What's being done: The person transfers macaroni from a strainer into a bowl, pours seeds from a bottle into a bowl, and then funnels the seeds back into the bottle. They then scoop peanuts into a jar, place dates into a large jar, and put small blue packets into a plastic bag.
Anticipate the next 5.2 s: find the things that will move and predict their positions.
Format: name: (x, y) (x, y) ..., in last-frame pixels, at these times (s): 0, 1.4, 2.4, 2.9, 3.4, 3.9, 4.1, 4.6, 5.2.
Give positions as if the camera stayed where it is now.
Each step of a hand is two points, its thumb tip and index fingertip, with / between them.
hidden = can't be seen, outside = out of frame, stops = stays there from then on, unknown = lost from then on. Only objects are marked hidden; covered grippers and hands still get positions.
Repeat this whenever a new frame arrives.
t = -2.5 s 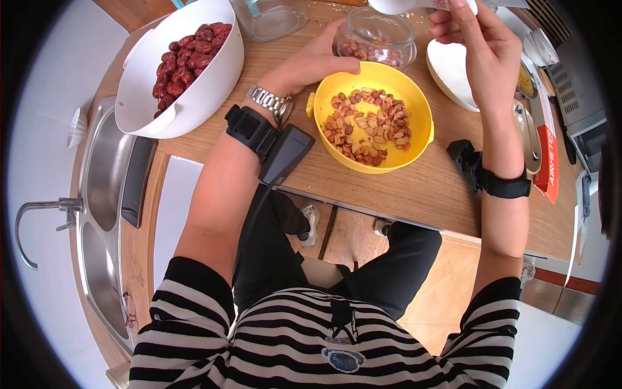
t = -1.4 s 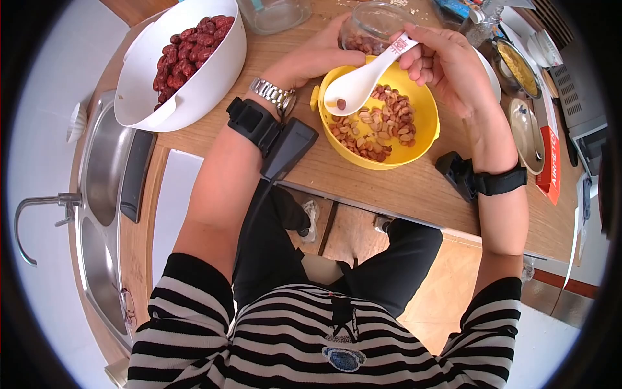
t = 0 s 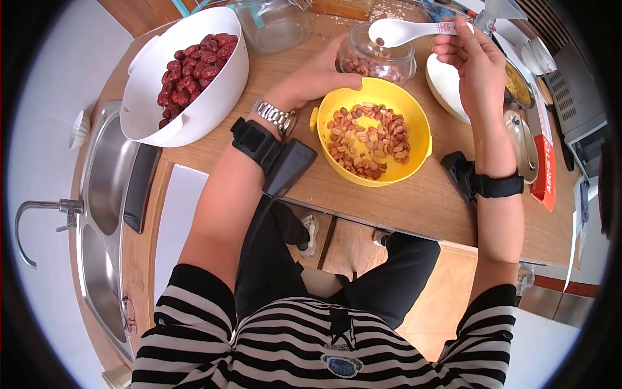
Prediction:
white ceramic spoon: (413, 31) (386, 130) (412, 24) (414, 65) (387, 96) (373, 114) (384, 89) (401, 31) (409, 22)
right hand: (461, 23)/(443, 22) (403, 76)/(399, 93) (473, 29)/(458, 24) (462, 27)/(442, 32) (408, 53)/(404, 71) (406, 61)/(397, 78) (427, 46)/(414, 59) (467, 27)/(451, 25) (449, 23)/(431, 20)

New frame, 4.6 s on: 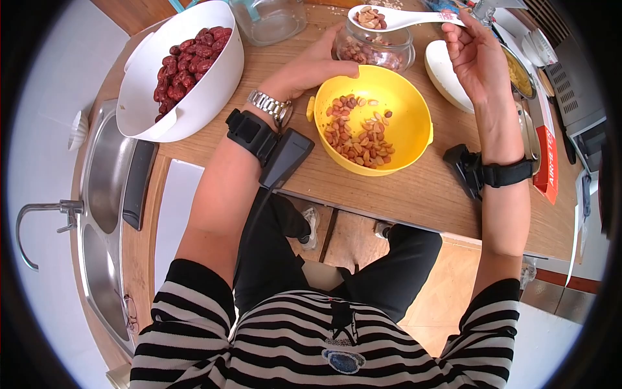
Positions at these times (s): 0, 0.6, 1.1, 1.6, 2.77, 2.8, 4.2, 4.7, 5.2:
white ceramic spoon: (398, 18) (405, 8) (400, 71) (364, 86) (396, 34) (398, 26) (362, 106) (392, 55) (405, 9)
right hand: (465, 14)/(450, 12) (446, 8)/(428, 6) (436, 20)/(423, 36) (405, 39)/(395, 56) (456, 12)/(437, 15) (462, 11)/(443, 13) (395, 50)/(389, 71) (444, 20)/(430, 26) (473, 6)/(456, 5)

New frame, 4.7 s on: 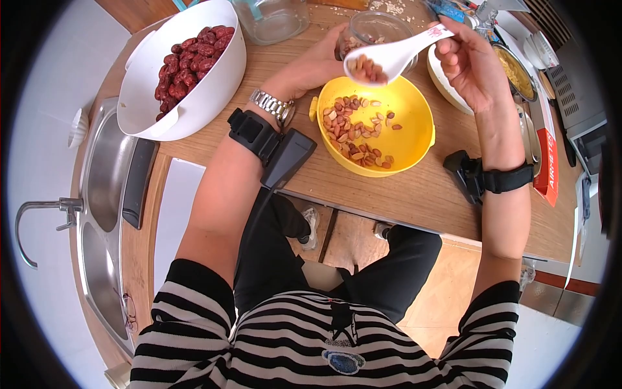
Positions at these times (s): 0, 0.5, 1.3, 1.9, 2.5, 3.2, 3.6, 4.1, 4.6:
white ceramic spoon: (395, 56) (409, 10) (411, 52) (398, 108) (366, 88) (401, 18) (411, 12) (408, 20) (396, 84)
right hand: (448, 22)/(433, 28) (477, 9)/(459, 8) (470, 6)/(449, 19) (408, 46)/(406, 68) (410, 42)/(398, 57) (471, 15)/(459, 16) (477, 8)/(459, 9) (483, 4)/(461, 5) (415, 33)/(409, 52)

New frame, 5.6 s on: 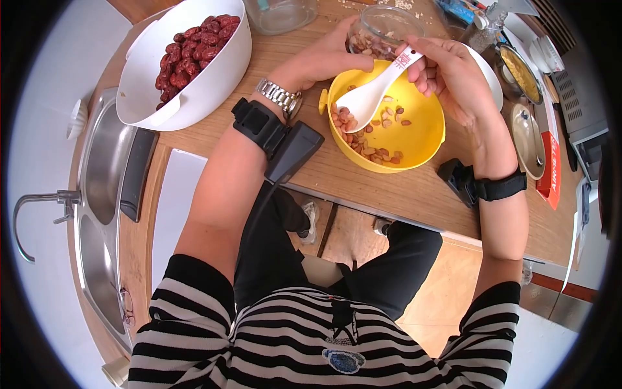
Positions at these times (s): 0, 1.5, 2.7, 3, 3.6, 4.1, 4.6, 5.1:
white ceramic spoon: (374, 91) (418, 91) (437, 1) (432, 41) (377, 98) (394, 96) (435, 7) (436, 69)
right hand: (415, 39)/(404, 56) (438, 31)/(428, 47) (496, 1)/(472, 0) (499, 15)/(478, 11) (412, 44)/(406, 65) (431, 39)/(420, 52) (498, 17)/(485, 13) (482, 17)/(465, 26)

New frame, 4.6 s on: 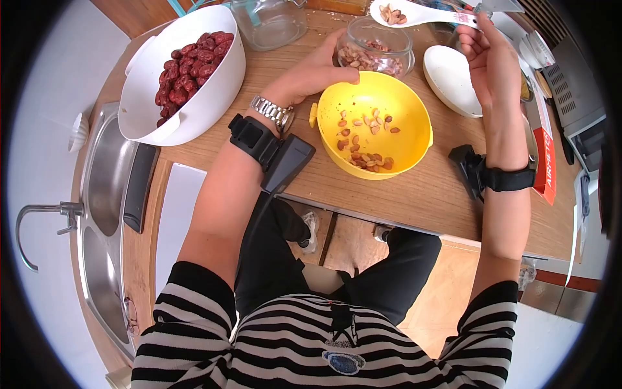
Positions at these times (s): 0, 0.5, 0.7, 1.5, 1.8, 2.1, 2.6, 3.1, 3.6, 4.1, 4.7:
white ceramic spoon: (418, 15) (418, 77) (418, 108) (383, 85) (412, 20) (416, 9) (396, 99) (367, 106) (396, 39) (409, 14) (401, 92)
right hand: (480, 18)/(467, 16) (459, 21)/(443, 32) (427, 45)/(422, 58) (429, 36)/(417, 47) (477, 21)/(467, 20) (478, 9)/(456, 8) (414, 41)/(413, 66) (406, 47)/(400, 66) (460, 22)/(445, 26) (494, 19)/(470, 9) (451, 55)/(435, 63)

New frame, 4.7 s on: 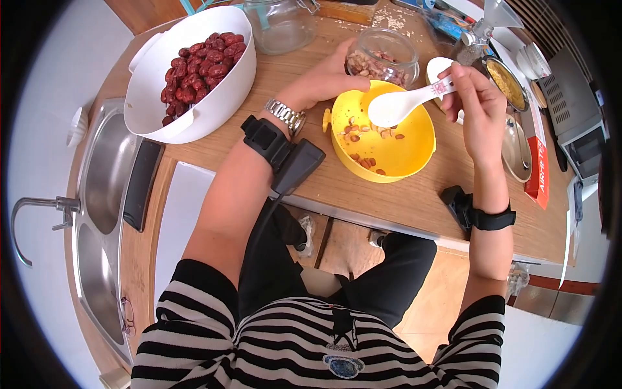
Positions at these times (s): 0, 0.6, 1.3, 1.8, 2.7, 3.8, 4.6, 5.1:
white ceramic spoon: (408, 101) (389, 136) (435, 26) (476, 88) (464, 107) stops
yellow plastic bowl: (383, 131) (383, 131) (383, 131) (383, 131) (383, 131) (397, 132) (411, 156) (404, 154)
left hand: (370, 87)/(358, 42) (369, 86)/(356, 42) (370, 86)/(353, 41) (370, 85)/(352, 40) (370, 84)/(352, 41) (377, 77)/(355, 46) (354, 59)/(346, 69) (365, 89)/(347, 88)
right hand: (456, 70)/(441, 77) (435, 95)/(420, 110) (493, 33)/(476, 32) (521, 106)/(511, 105) (494, 128)/(487, 125) (441, 137)/(436, 134) (453, 157)/(446, 157) (445, 148)/(437, 151)

